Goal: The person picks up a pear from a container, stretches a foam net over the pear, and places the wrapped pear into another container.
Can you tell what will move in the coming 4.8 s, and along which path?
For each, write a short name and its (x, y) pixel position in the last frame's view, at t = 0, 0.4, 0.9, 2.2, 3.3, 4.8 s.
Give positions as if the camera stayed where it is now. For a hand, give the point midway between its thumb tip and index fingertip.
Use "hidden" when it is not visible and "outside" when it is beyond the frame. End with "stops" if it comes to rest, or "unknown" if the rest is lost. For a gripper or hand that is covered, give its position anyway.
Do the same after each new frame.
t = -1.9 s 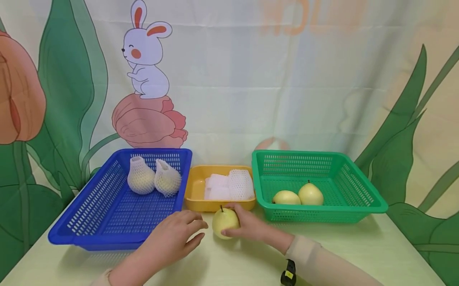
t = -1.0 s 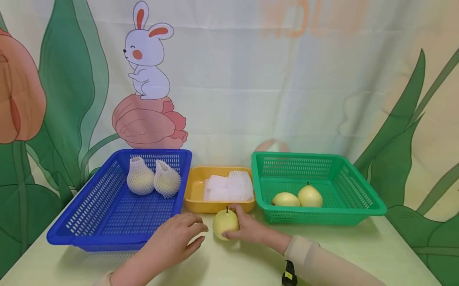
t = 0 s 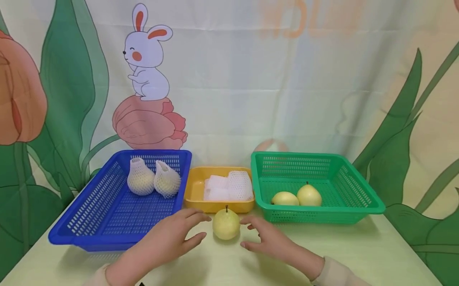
white foam net: (240, 185) (240, 185) (240, 185) (241, 184) (229, 170) (239, 186)
left hand: (206, 216) (216, 185) (225, 168) (230, 178) (219, 164) (232, 180)
right hand: (234, 223) (236, 236) (234, 244) (235, 244) (237, 236) (235, 189)

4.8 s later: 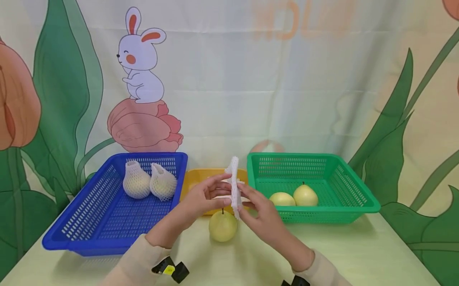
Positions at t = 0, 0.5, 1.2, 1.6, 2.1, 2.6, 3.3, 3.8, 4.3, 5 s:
white foam net: (235, 187) (232, 186) (230, 193) (230, 195) (231, 194) (233, 200) (228, 211) (228, 217) (225, 223) (224, 227)
left hand: (227, 181) (229, 187) (224, 187) (223, 191) (215, 186) (215, 193) (204, 211) (210, 221) (210, 228) (213, 234)
right hand: (231, 190) (230, 190) (230, 192) (227, 191) (238, 189) (245, 190) (241, 208) (237, 218) (234, 219) (233, 225)

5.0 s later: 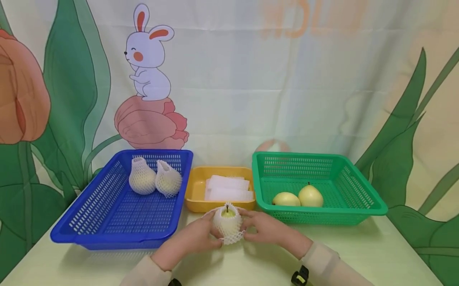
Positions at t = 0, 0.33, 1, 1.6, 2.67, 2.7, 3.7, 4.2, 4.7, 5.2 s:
yellow pear: (228, 224) (228, 224) (228, 224) (228, 223) (232, 222) (232, 222) (200, 166) (167, 153) (159, 171) (154, 182)
white foam net: (228, 226) (228, 225) (227, 229) (229, 227) (234, 225) (234, 225) (201, 171) (169, 157) (160, 174) (154, 186)
right hand: (237, 224) (235, 223) (236, 229) (244, 234) (250, 235) (250, 235) (219, 215) (189, 212) (169, 221) (167, 226)

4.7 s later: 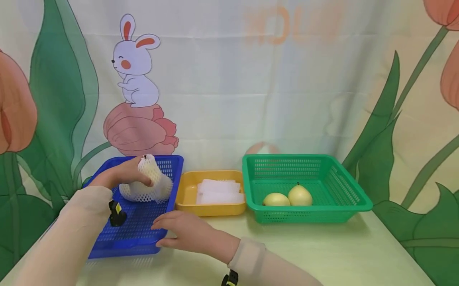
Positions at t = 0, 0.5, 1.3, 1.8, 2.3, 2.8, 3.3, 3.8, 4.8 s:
yellow pear: (148, 176) (143, 188) (152, 201) (153, 202) (154, 203) (150, 208) stops
white foam net: (148, 180) (143, 192) (152, 202) (153, 202) (154, 204) (150, 206) stops
left hand: (155, 169) (154, 181) (161, 189) (161, 188) (161, 192) (163, 167) (182, 172) (199, 203) (237, 205)
right hand: (159, 226) (157, 231) (158, 231) (157, 231) (158, 231) (159, 231) (186, 220) (236, 203) (280, 160)

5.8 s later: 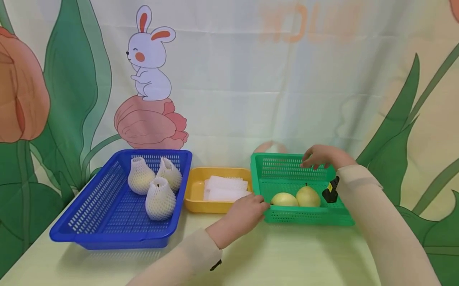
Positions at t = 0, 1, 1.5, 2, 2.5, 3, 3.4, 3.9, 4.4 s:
yellow pear: (308, 197) (306, 197) (305, 196) (304, 195) (299, 166) (273, 176) (243, 206) (226, 228) (223, 229)
left hand: (256, 205) (255, 202) (256, 202) (255, 202) (257, 205) (233, 219) (218, 236) (214, 253) (215, 264)
right hand: (289, 162) (296, 180) unknown

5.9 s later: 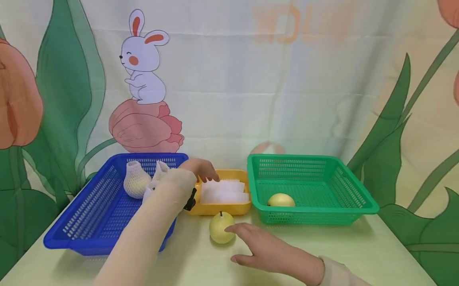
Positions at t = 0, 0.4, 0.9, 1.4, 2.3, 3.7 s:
white foam net: (227, 198) (227, 198) (228, 196) (227, 191) (227, 168) (224, 187)
left hand: (214, 176) (213, 186) (213, 188) (213, 182) (206, 176) (217, 193)
right hand: (224, 233) (226, 243) (226, 245) (228, 243) (224, 207) (218, 192)

